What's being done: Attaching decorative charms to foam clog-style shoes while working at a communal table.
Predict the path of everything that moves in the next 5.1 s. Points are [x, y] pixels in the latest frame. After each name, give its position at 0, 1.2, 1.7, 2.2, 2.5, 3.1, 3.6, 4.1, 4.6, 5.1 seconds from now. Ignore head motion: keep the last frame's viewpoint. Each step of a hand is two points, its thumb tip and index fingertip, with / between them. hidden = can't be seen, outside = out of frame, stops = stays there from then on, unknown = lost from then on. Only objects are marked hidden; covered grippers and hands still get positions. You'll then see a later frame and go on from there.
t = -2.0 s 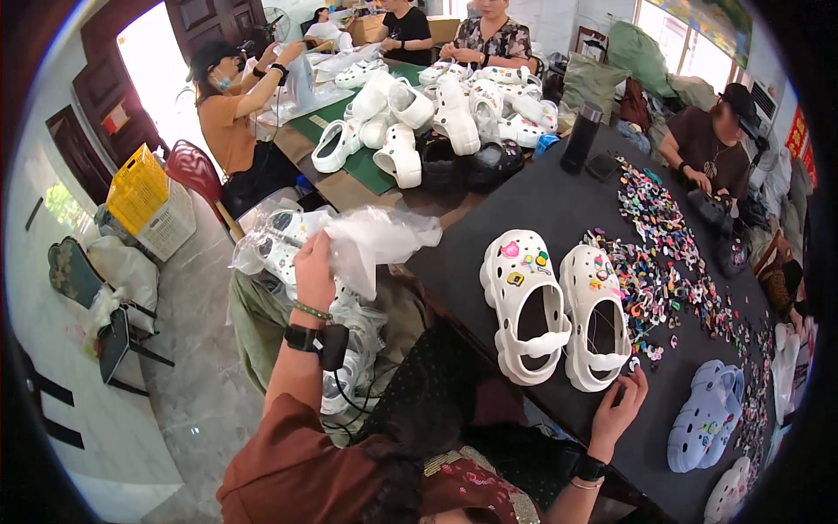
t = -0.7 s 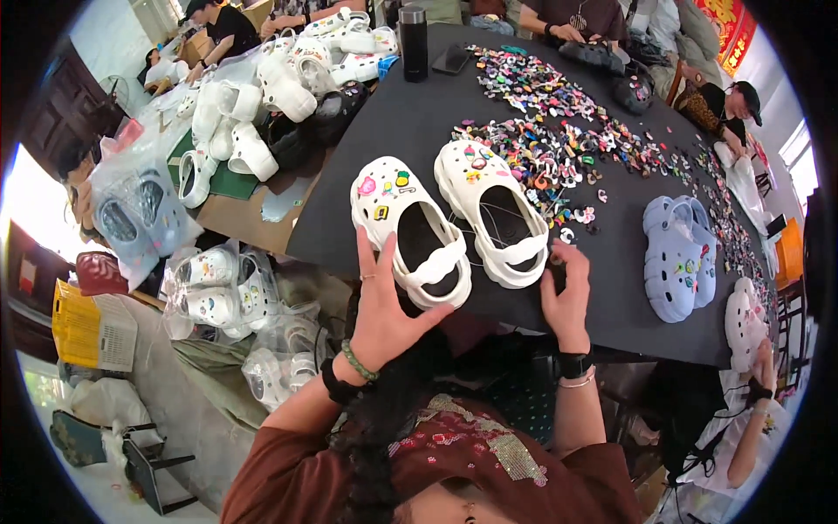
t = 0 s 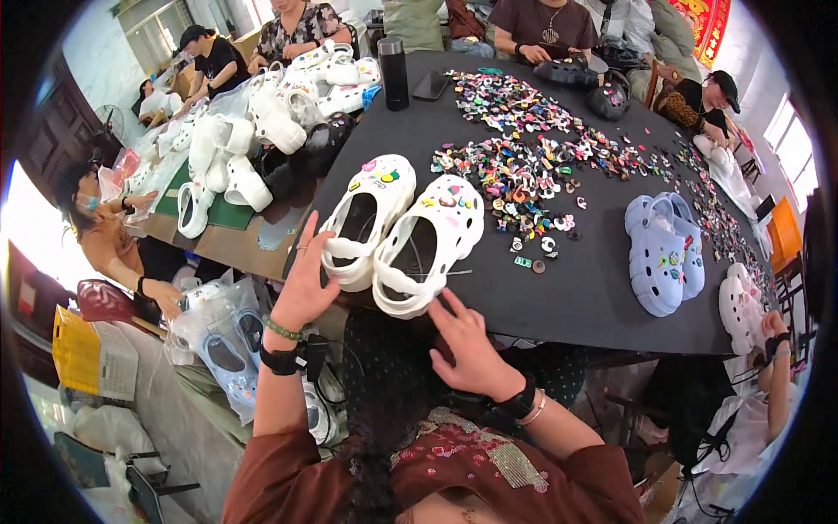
white clog with pineapple charm: [367, 216] [355, 200] stops
white clog with pink charms: [429, 244] [416, 233] [414, 235] [418, 231] [418, 232] [415, 230] [415, 243] [410, 229] stops
left hand: [333, 279]/[335, 237] [419, 237]/[398, 210] [409, 205]/[415, 210] [432, 212]/[437, 208] [439, 223]/[445, 212] [439, 222]/[446, 213] [451, 242]/[458, 220] [441, 236]/[452, 213] stops
right hand: [437, 354]/[434, 302] [397, 353]/[377, 308] [416, 334]/[403, 317] [476, 253]/[468, 238] [484, 220]/[481, 202] [460, 234]/[473, 207] [460, 242]/[479, 215] [458, 226]/[473, 211] [453, 241]/[477, 218] [458, 223]/[474, 214]

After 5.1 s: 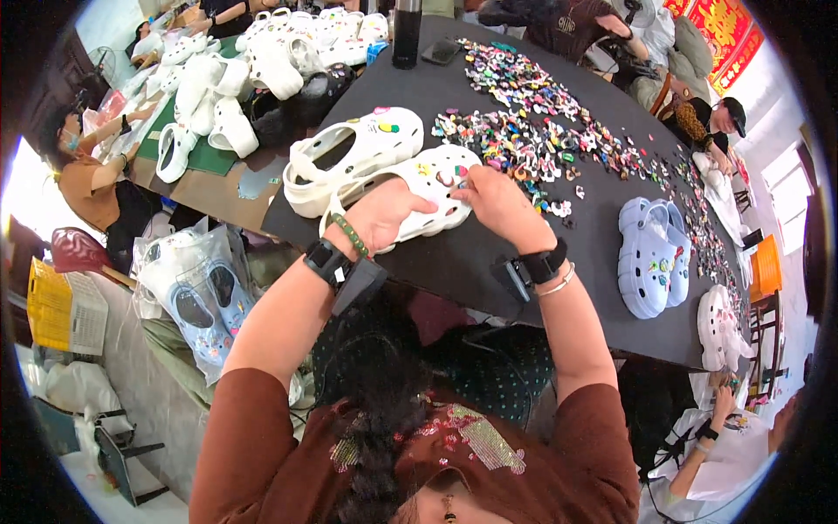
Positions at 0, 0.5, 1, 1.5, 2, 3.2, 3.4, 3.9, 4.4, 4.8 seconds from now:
left hand: [438, 210]/[453, 186] [442, 212]/[455, 186] [440, 209]/[452, 187] [440, 207]/[452, 183] [440, 208]/[451, 184] [439, 207]/[444, 186] [437, 207]/[440, 188] [439, 209]/[440, 187] [444, 218]/[445, 191] [446, 231]/[444, 208]
right hand: [456, 193]/[473, 187] [458, 200]/[473, 188] [457, 199]/[473, 185] [464, 186]/[469, 181] [464, 184]/[471, 189] [536, 157]/[531, 178] [549, 161]/[550, 177] [565, 180]/[574, 175] [480, 205]/[485, 177] [473, 211]/[479, 166]

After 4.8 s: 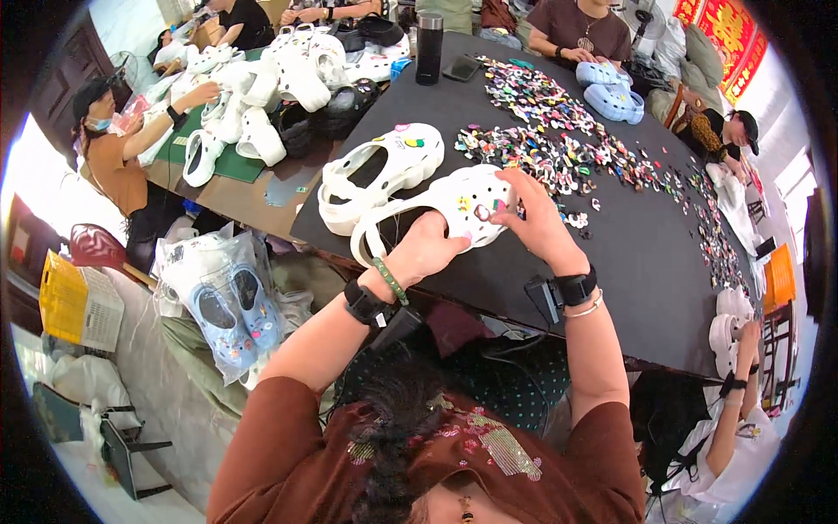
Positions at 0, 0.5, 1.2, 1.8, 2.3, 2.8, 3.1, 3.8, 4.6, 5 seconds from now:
white clog with pineapple charm: [380, 170] [380, 170] [383, 161] [400, 107] [442, 140] [441, 142] [439, 143] [439, 136] stops
white clog with pink charms: [441, 214] [436, 213] [443, 220] [444, 202] [459, 212] stops
left hand: [468, 239]/[466, 217] [448, 223]/[439, 216] [409, 152]/[391, 156] [408, 116]/[405, 125] [464, 172]/[465, 167] [451, 145]/[450, 154] [443, 147]/[436, 160] [436, 148]/[440, 144] [466, 143]/[446, 162] [466, 145]/[456, 158]
right hand: [494, 220]/[499, 177] [487, 216]/[498, 175] [429, 274]/[440, 219] [425, 249]/[412, 222] [468, 225]/[490, 214] [467, 196]/[493, 173] [457, 181]/[480, 161] [457, 174]/[459, 161] [468, 168]/[462, 161] [472, 170]/[460, 163]

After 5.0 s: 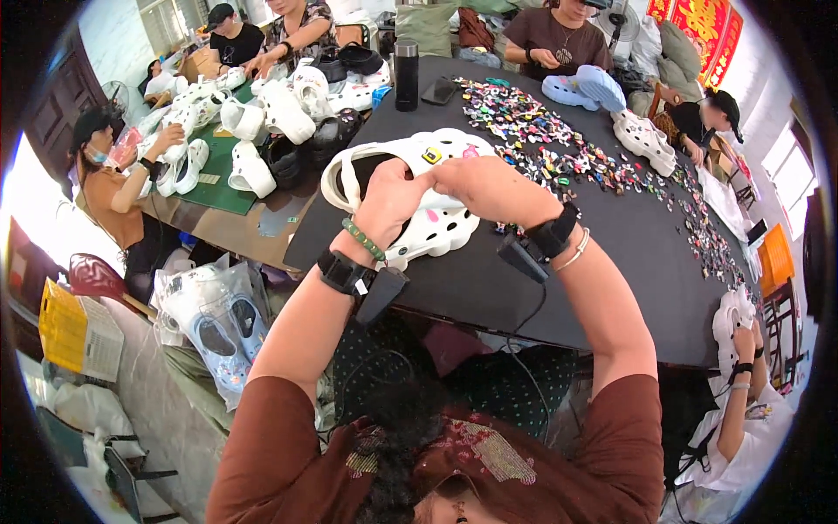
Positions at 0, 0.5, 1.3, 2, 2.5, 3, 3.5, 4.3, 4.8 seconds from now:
white clog with pineapple charm: [411, 164] [410, 172] [380, 173] [389, 170] [393, 170] [379, 178] [305, 150] [282, 156] [294, 135]
white clog with pink charms: [429, 231] [429, 231] [429, 231] [429, 231] [420, 228] [400, 232] [322, 190] [306, 178] [320, 157]
left hand: [442, 169]/[433, 182] [438, 175]/[442, 172] [371, 145]/[383, 156] [364, 204]/[349, 187] [375, 224]/[357, 189] [381, 216]/[365, 207] [313, 195]/[299, 187] [290, 197]/[281, 195] [303, 169]/[291, 170]
right hand: [449, 192]/[437, 186] [465, 155]/[470, 173] [552, 237]/[560, 232] [554, 269]/[561, 255] [557, 268]/[561, 259] [559, 266]/[561, 260] [506, 280]/[505, 272] [510, 289]/[509, 282] [512, 294]/[510, 286]

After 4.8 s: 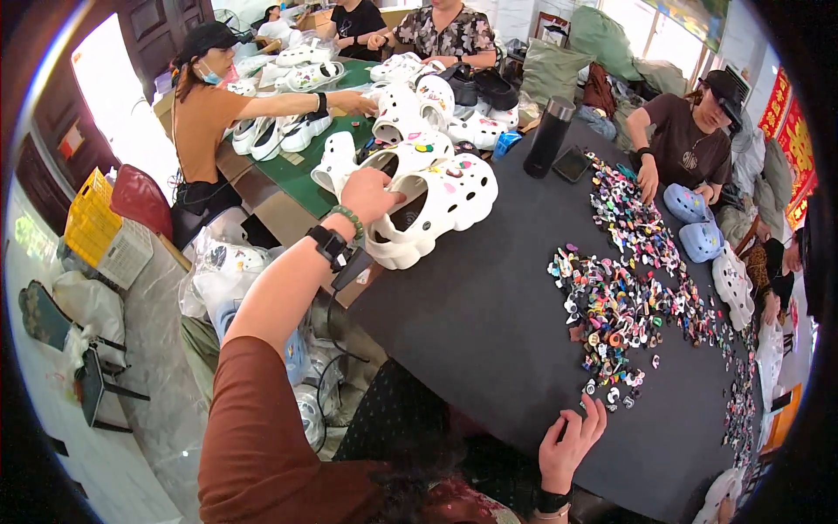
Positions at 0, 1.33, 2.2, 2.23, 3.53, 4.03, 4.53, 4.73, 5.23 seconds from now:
white clog with pineapple charm: [406, 157] [360, 74] [368, 169] [368, 169] hidden hidden hidden hidden hidden
white clog with pink charms: [432, 207] [397, 99] [428, 197] [428, 197] hidden hidden hidden hidden hidden
left hand: [403, 199]/[388, 194] [387, 90]/[367, 78] [573, 503]/[588, 513] outside [445, 432]/[462, 419] [522, 384]/[540, 376] [538, 379]/[551, 369] [538, 378]/[551, 367] [529, 396]/[545, 391]
right hand: [564, 423]/[566, 417] [559, 426]/[562, 419] [563, 416]/[567, 410] [562, 416]/[566, 410] [559, 418]/[565, 412] outside outside outside unknown

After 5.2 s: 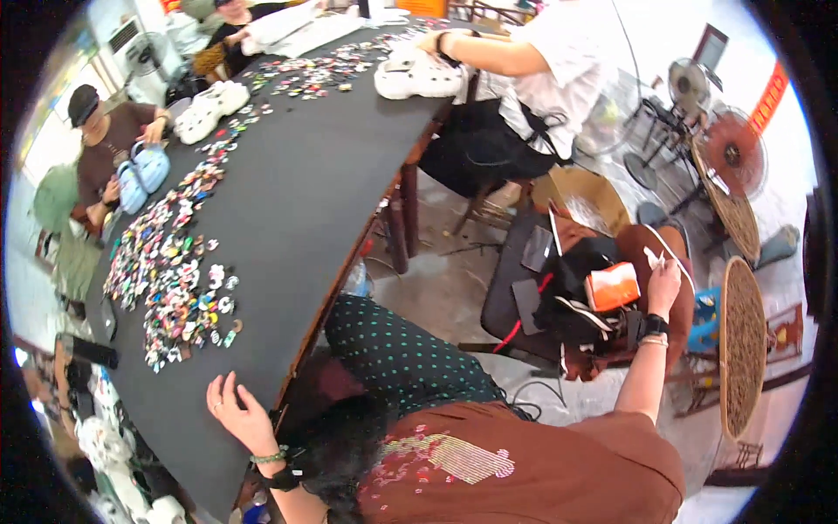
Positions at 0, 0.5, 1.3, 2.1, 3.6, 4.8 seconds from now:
white paper tissue: [652, 258] [307, 392] outside hidden hidden [660, 301]
left hand: [239, 391]/[231, 377] [335, 402]/[332, 385] [216, 425]/[200, 409] [217, 417]/[211, 410] [218, 416]/[212, 408] [206, 415]/[201, 407]
right hand: [657, 264]/[660, 266] [332, 387]/[309, 386] [250, 503]/[224, 499] outside outside [662, 298]/[668, 300]

